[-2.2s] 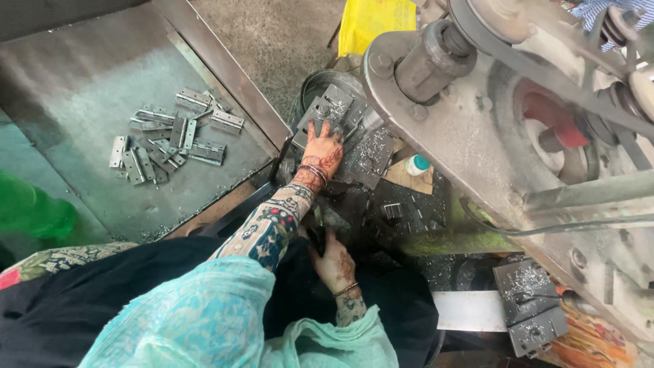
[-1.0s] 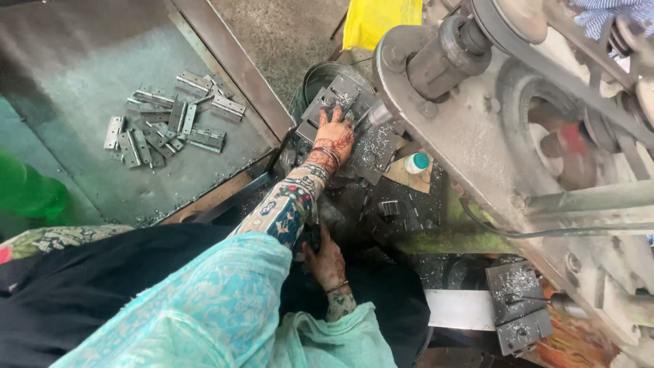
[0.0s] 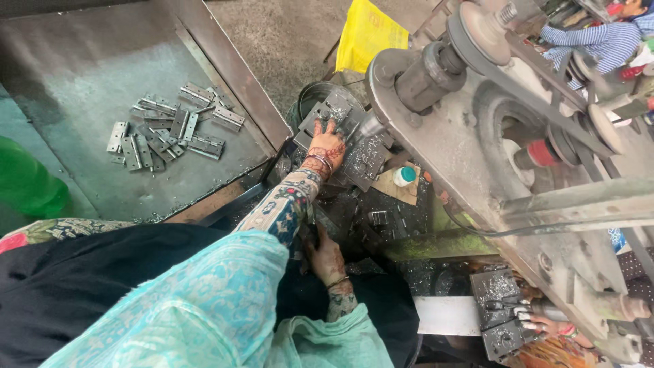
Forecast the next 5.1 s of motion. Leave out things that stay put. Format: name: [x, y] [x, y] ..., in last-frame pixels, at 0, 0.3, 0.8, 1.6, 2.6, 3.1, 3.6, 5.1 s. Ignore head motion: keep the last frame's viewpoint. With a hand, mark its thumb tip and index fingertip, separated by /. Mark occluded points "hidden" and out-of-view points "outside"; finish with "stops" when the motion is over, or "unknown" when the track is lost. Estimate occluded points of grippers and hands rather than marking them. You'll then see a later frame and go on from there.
steel hinge: [335, 127] [315, 162] [333, 173] [330, 152] [341, 137] [340, 137] [340, 137] hidden
bent metal machine lever: [310, 213] [316, 215] [318, 216] [325, 209] [320, 212] [321, 209] [315, 219] [312, 206]
left hand: [339, 150]/[339, 144] [319, 184]/[321, 175] [323, 181]/[328, 170] [331, 174]/[332, 167] [339, 158]/[344, 147] [337, 157]/[345, 147] [340, 155]/[346, 147] [269, 147]/[271, 128]
right hand: [307, 243]/[319, 225] [312, 240]/[326, 220] [343, 206]/[353, 190] [326, 224]/[335, 206] [313, 243]/[330, 222] [316, 239]/[332, 219] [310, 248]/[329, 229] [318, 237]/[330, 218]

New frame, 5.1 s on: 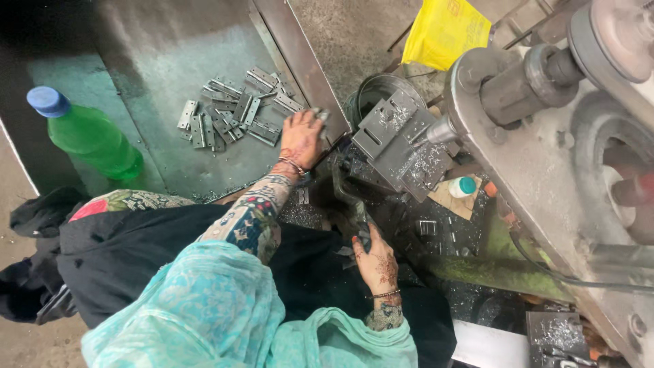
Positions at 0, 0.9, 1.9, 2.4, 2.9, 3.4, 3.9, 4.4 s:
steel hinge: hidden [259, 143] [377, 146] [375, 155] [390, 142] [399, 135] stops
steel hinge: [264, 132] [277, 153] [278, 159] stops
bent metal machine lever: [354, 204] [353, 202] [365, 207] [365, 210] [355, 219] [356, 213] [362, 205] [358, 210]
left hand: [320, 135]/[326, 115] [271, 156]/[267, 138] [365, 167]/[381, 145] [375, 168]/[385, 158] [388, 158]/[398, 150] [398, 149]/[403, 145] [394, 150]/[399, 141] [396, 151]/[406, 140]
right hand: [355, 239]/[370, 221] [356, 239]/[370, 221] [352, 242]/[368, 224] [348, 244]/[369, 222] [334, 256]/[359, 237] [341, 249]/[363, 229] [352, 236]/[369, 219] [342, 245]/[365, 226]

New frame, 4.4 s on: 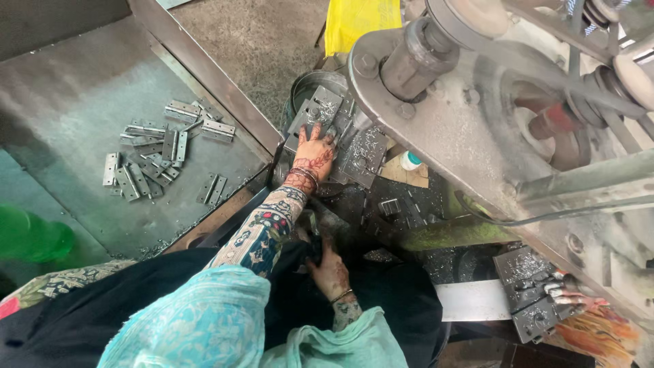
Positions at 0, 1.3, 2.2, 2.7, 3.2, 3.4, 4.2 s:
steel hinge: [326, 135] [307, 177] [316, 161] [324, 145] [324, 137] [326, 134] [324, 124]
left hand: [329, 151]/[336, 138] [307, 197]/[314, 183] [319, 182]/[321, 162] [326, 161]/[330, 154] [326, 155]/[332, 145] [330, 147]/[335, 137] [331, 147]/[336, 133]
right hand: [308, 257]/[324, 231] [308, 256]/[323, 232] [331, 193]/[335, 178] [311, 256]/[324, 232] [315, 253]/[325, 230] [305, 265]/[316, 235] [303, 261]/[313, 233]

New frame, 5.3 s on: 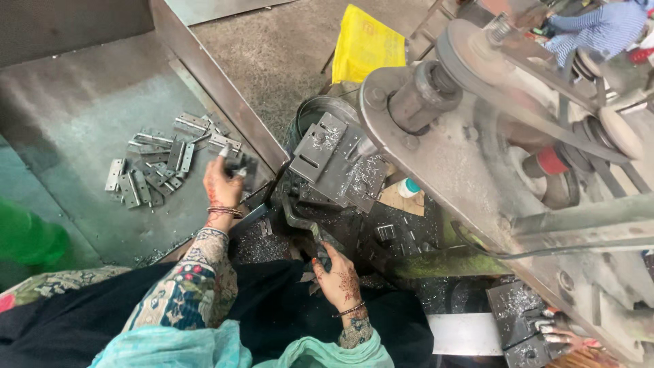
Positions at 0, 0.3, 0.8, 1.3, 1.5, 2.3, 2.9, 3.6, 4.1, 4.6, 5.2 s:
steel hinge: [238, 164] [319, 149] [324, 170] [329, 160] [329, 157] [332, 152] [333, 148] [337, 141] [338, 137] stops
bent metal machine lever: [310, 226] [314, 227] [316, 229] [308, 240] [310, 236] [317, 228] [316, 231] [314, 230] [313, 233] stops
left hand: [237, 175]/[228, 152] [319, 170]/[320, 148] [327, 184]/[331, 175] [331, 176]/[333, 169] [332, 174]/[335, 166] [334, 171]/[336, 161] [335, 170]/[338, 161] [340, 160]/[343, 149] stops
right hand: [314, 259]/[322, 240] [314, 260]/[322, 241] [312, 261]/[325, 234] [299, 282]/[320, 254] [301, 279]/[325, 249] [315, 262]/[327, 238] [315, 260]/[326, 239] [315, 268]/[323, 244] [311, 270]/[320, 246] [299, 284]/[313, 248] [308, 274]/[318, 247]

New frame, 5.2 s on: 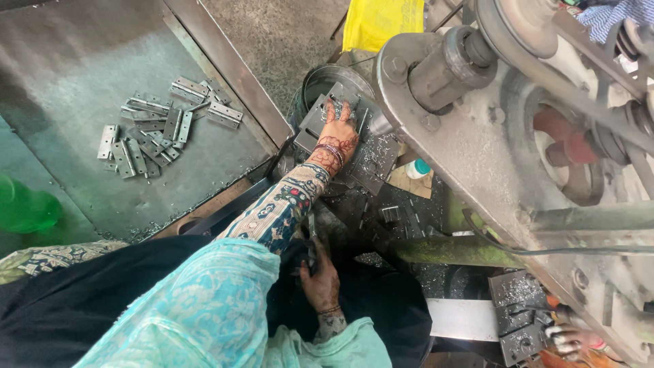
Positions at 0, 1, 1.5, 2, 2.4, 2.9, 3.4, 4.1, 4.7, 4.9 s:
steel hinge: [349, 113] [350, 123] [350, 118] [348, 117] [335, 138] [323, 164] [332, 186] [328, 152] [338, 139] [338, 138]
left hand: [350, 140]/[347, 133] [354, 143]/[353, 132] [351, 148]/[348, 141] [350, 139]/[351, 129] [337, 163]/[340, 152] [320, 188]/[330, 171] [328, 194]/[327, 184] [328, 173]/[330, 162] [340, 156]/[340, 152] [338, 159]/[340, 149]
right hand: [304, 259]/[317, 232] [299, 263]/[312, 236] [309, 256]/[321, 233] [291, 265]/[308, 236] [310, 253]/[325, 228] [308, 257]/[321, 230] [353, 206]/[363, 191] [321, 233]/[330, 212] [294, 271]/[319, 240] [296, 270]/[318, 241]

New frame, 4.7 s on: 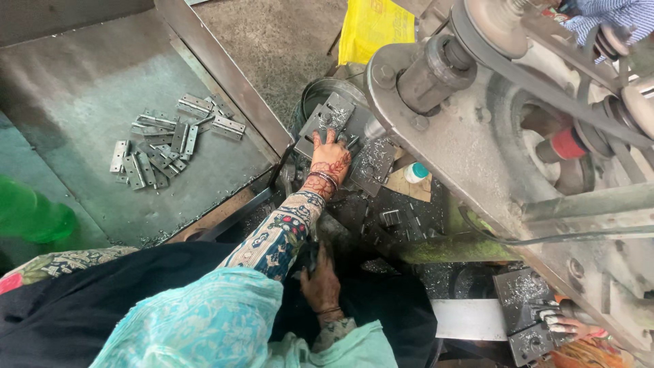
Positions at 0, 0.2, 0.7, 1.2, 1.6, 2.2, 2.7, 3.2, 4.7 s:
steel hinge: [185, 139] [185, 139] [185, 139] [185, 139] [185, 139] [177, 128] [186, 137] [254, 120] [343, 135]
bent metal machine lever: [313, 231] [316, 226] [313, 228] [318, 222] [315, 224] [304, 206] [311, 206] [315, 208] [320, 215]
left hand: [343, 155]/[343, 152] [341, 158]/[343, 149] [347, 150]/[349, 143] [348, 152]/[350, 146] [341, 151]/[348, 135] [197, 143]/[197, 140] [197, 152]/[193, 145] [256, 139]/[246, 119] [342, 152]/[346, 144]
right hand: [303, 268]/[326, 238] [304, 267]/[325, 239] [304, 263]/[321, 242] [314, 257]/[324, 237] [316, 257]/[325, 242] [307, 253]/[325, 224] [312, 250]/[328, 224] [310, 251]/[326, 226] [318, 253]/[332, 231]

